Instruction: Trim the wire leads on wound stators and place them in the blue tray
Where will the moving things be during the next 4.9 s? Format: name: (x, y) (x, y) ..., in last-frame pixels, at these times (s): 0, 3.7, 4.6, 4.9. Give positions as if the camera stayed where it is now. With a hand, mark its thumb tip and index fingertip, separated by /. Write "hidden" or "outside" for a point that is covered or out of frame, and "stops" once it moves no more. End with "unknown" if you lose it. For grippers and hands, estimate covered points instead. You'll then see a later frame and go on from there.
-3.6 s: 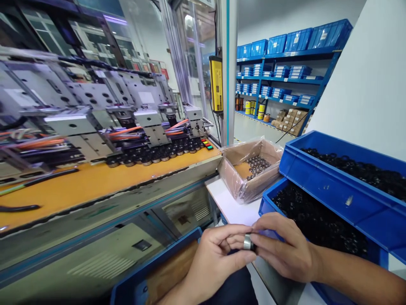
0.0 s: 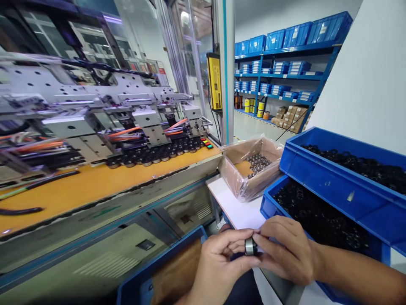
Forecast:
silver metal stator core: hidden (237, 182) (228, 244) (230, 241)
left hand: (260, 265)/(254, 237) (243, 185)/(236, 183) (235, 260)/(230, 240) (237, 255)/(232, 233)
right hand: (260, 254)/(252, 243) (292, 198)/(288, 202) (239, 249)/(236, 253) (240, 245)/(238, 250)

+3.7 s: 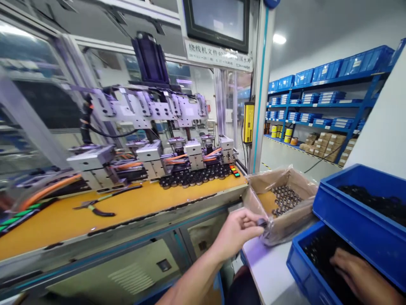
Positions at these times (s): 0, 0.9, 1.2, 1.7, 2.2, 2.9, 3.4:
silver metal stator core: (262, 224) outside outside outside outside outside outside
left hand: (269, 230)/(261, 224) outside outside/(255, 301) outside/(260, 299) outside outside outside
right hand: (333, 261)/(328, 265) outside outside outside outside outside outside

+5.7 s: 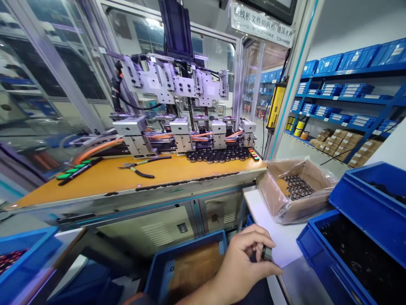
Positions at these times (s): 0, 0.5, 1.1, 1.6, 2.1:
silver metal stator core: (267, 253) (256, 244) (281, 265) (292, 273) (290, 279)
black plastic stator cap: hidden hidden (308, 263) (301, 274) (298, 283)
left hand: (288, 281)/(278, 250) (271, 268)/(265, 240) (293, 288)/(290, 255) (300, 297)/(298, 265) outside/(298, 269)

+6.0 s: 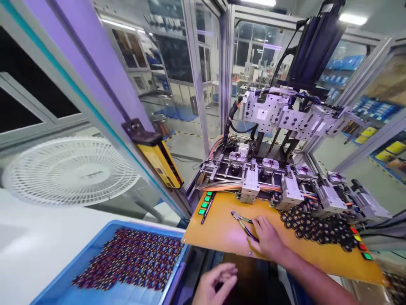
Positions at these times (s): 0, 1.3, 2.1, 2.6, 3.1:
wire cutters with black and green handles: (245, 225) (285, 164) (253, 152) (249, 154) (287, 154)
right hand: (252, 237)/(250, 225) (287, 162)/(277, 167) (240, 148)/(245, 149) (239, 146)/(244, 147) (275, 152)/(281, 155)

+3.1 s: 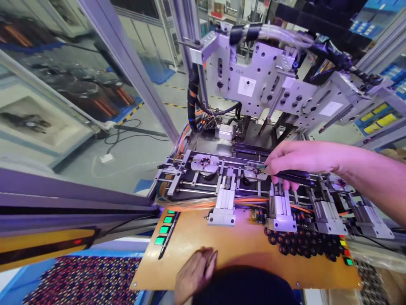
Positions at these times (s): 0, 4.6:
wire cutters with black and green handles: (284, 175) (331, 286)
left hand: (213, 254)/(215, 251) (222, 262)/(219, 254)
right hand: (265, 177)/(275, 183) outside/(308, 268)

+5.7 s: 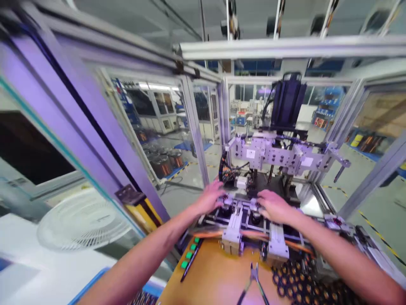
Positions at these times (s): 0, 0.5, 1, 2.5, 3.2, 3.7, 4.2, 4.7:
copper-wound stator: (225, 200) (223, 201) (222, 201) (211, 276) (212, 272) (216, 273) stops
copper-wound stator: (258, 204) (256, 204) (255, 204) (256, 202) (226, 277) (225, 267) stops
left hand: (226, 202)/(227, 195) (229, 204)/(231, 198) (229, 197)/(231, 189) (215, 282)/(216, 281) (216, 280)/(213, 261) (239, 242)/(242, 220) (296, 219)/(298, 212) (297, 220)/(299, 214)
right hand: (262, 213)/(258, 208) (255, 209)/(256, 209) (257, 203)/(258, 207) (251, 206)/(250, 201) (227, 291)/(221, 286) (340, 280)/(327, 260) (333, 230)/(333, 224) (330, 222)/(328, 218)

